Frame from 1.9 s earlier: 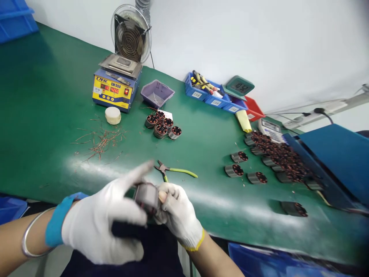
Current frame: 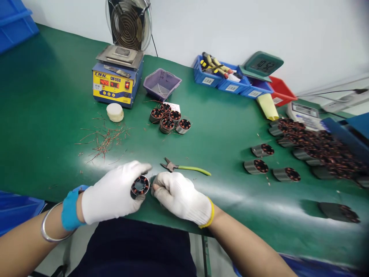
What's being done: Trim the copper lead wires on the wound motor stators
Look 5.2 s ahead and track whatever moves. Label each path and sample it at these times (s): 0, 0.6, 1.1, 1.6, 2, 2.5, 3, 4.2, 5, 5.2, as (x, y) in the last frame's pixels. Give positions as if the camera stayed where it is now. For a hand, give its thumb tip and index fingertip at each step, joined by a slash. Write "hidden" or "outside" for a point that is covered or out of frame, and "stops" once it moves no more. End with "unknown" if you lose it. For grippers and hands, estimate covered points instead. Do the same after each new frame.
copper-wound motor stator: (140, 187) (141, 187) (142, 189) (143, 192) (145, 189) (137, 189) (139, 192) (155, 207) (148, 194) (139, 191)
left hand: (140, 188)/(149, 171) (140, 190)/(146, 184) (143, 191)/(145, 187) (139, 194)/(145, 192) (148, 188)/(147, 193) (138, 200)/(146, 167) (142, 198)/(143, 180) (146, 209)/(164, 198) (150, 195)/(157, 177) (143, 191)/(144, 182)
right hand: (155, 189)/(158, 194) (170, 202)/(158, 195) (157, 195)/(160, 190) (156, 188)/(162, 198) (155, 189)/(160, 200) (150, 206)/(147, 191) (153, 195)/(157, 206) (165, 222)/(176, 231) (164, 192)/(155, 193) (182, 188)/(172, 190)

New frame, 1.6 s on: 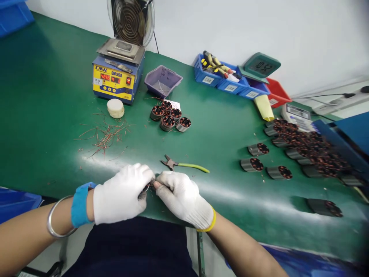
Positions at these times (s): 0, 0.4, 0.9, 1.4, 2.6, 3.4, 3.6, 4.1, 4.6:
copper-wound motor stator: (144, 189) (146, 185) (138, 186) (140, 188) (157, 203) (149, 190) (140, 187) (140, 175) (142, 173)
left hand: (140, 190)/(146, 188) (149, 184)/(148, 189) (140, 196)/(147, 163) (144, 194)/(144, 176) (149, 205)/(166, 194) (151, 191)/(158, 174) (144, 187)/(145, 179) (143, 178)/(144, 182) (148, 173)/(145, 179)
right hand: (156, 184)/(162, 194) (156, 185)/(160, 196) (151, 201)/(148, 187) (155, 191)/(158, 202) (167, 217)/(177, 225) (165, 188)/(155, 189) (183, 184)/(172, 187) (193, 203)/(191, 172) (200, 194)/(187, 149)

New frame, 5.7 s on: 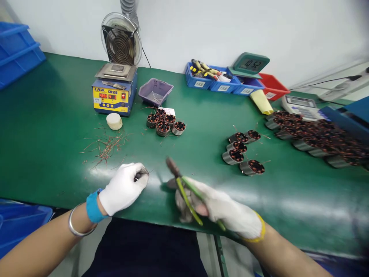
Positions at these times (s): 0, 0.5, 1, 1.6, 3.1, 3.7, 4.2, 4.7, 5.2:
copper-wound motor stator: (140, 177) (139, 177) (128, 179) (129, 179) (131, 183) (130, 185) (139, 184) (137, 186) (143, 182)
green-handled cutting pliers: (183, 186) (168, 192) (173, 187) (178, 170) stops
left hand: (144, 176)/(144, 182) (146, 176)/(144, 183) (134, 175)/(124, 158) (132, 184)/(133, 152) (133, 188)/(139, 158) (134, 190)/(141, 161) (147, 194)/(140, 179) (144, 191)/(146, 177) (147, 179)/(146, 184)
right hand: (194, 211)/(171, 185) (177, 221)/(164, 204) (178, 207)/(165, 193) (143, 173)/(139, 169) (151, 169)/(153, 171) (181, 185)/(180, 175) (157, 182)/(156, 170) (186, 195)/(183, 162) (196, 188)/(194, 176)

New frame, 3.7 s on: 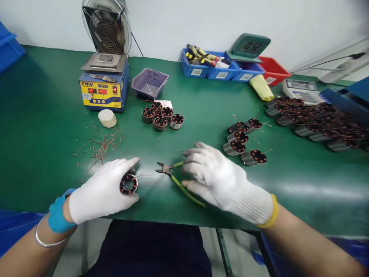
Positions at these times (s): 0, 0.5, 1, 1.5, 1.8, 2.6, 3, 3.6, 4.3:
copper-wound motor stator: (129, 185) (133, 183) (134, 186) (139, 179) (140, 178) (141, 181) (140, 181) stops
green-handled cutting pliers: (172, 172) (172, 172) (172, 172) (176, 168) (178, 163) (171, 193) (171, 190) (176, 189) (178, 193)
left hand: (133, 190)/(139, 159) (147, 194)/(140, 179) (144, 190)/(145, 176) (147, 177)/(146, 182) (148, 177)/(148, 180) (148, 177)/(152, 177) stops
right hand: (182, 182)/(181, 171) (157, 180)/(155, 168) (188, 191)/(183, 157) (198, 183)/(196, 171) (188, 173)/(180, 152) (179, 224)/(171, 212) (175, 211)/(173, 206) (184, 215)/(176, 205) (186, 218)/(172, 204)

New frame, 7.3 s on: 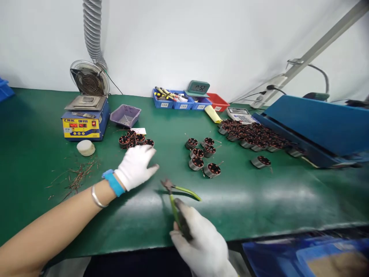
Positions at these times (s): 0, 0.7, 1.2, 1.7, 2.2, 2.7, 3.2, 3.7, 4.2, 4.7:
green-handled cutting pliers: (174, 193) (194, 188) (190, 183) stops
copper-wound motor stator: (149, 144) (150, 145) (136, 208) (133, 213) (135, 213) (136, 212) (136, 212) (132, 212) (134, 208) (135, 209)
left hand: (158, 165)/(156, 152) (151, 152)/(149, 145) (132, 218)/(141, 197) (136, 217)/(133, 174) (136, 218)/(136, 177) (138, 215)/(136, 178) (138, 212)/(137, 179) (134, 222)/(128, 205) (113, 188)/(110, 196) (136, 211)/(133, 208)
right hand: (178, 225)/(172, 199) (194, 212)/(193, 193) (171, 205)/(176, 184) (154, 261)/(129, 252) (149, 211)/(148, 214) (159, 209)/(156, 204) (149, 222)/(146, 207) (150, 239)/(145, 218) (148, 232)/(145, 217) (146, 231)/(140, 230)

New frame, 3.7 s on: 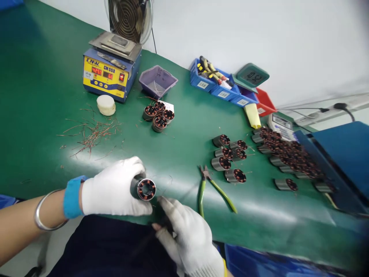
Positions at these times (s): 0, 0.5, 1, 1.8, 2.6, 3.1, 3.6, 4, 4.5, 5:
copper-wound motor stator: (144, 189) (147, 186) (147, 187) (148, 188) (148, 199) (148, 210) (142, 217) (137, 203) (137, 197) (126, 196)
left hand: (147, 200)/(143, 182) (132, 160)/(126, 167) (150, 190)/(147, 186) (157, 195)/(162, 165) (140, 213)/(156, 190) (143, 204)/(149, 199) (143, 205)/(146, 202) (136, 207)/(144, 198) (131, 197)/(147, 179) unknown
right hand: (161, 221)/(159, 201) (157, 213)/(157, 198) (159, 214)/(152, 210) (160, 199)/(159, 203) (165, 217)/(162, 221) (169, 221)/(167, 229) (167, 224)/(166, 232) (161, 209)/(159, 213) (155, 220)/(151, 210) (146, 203)/(137, 190)

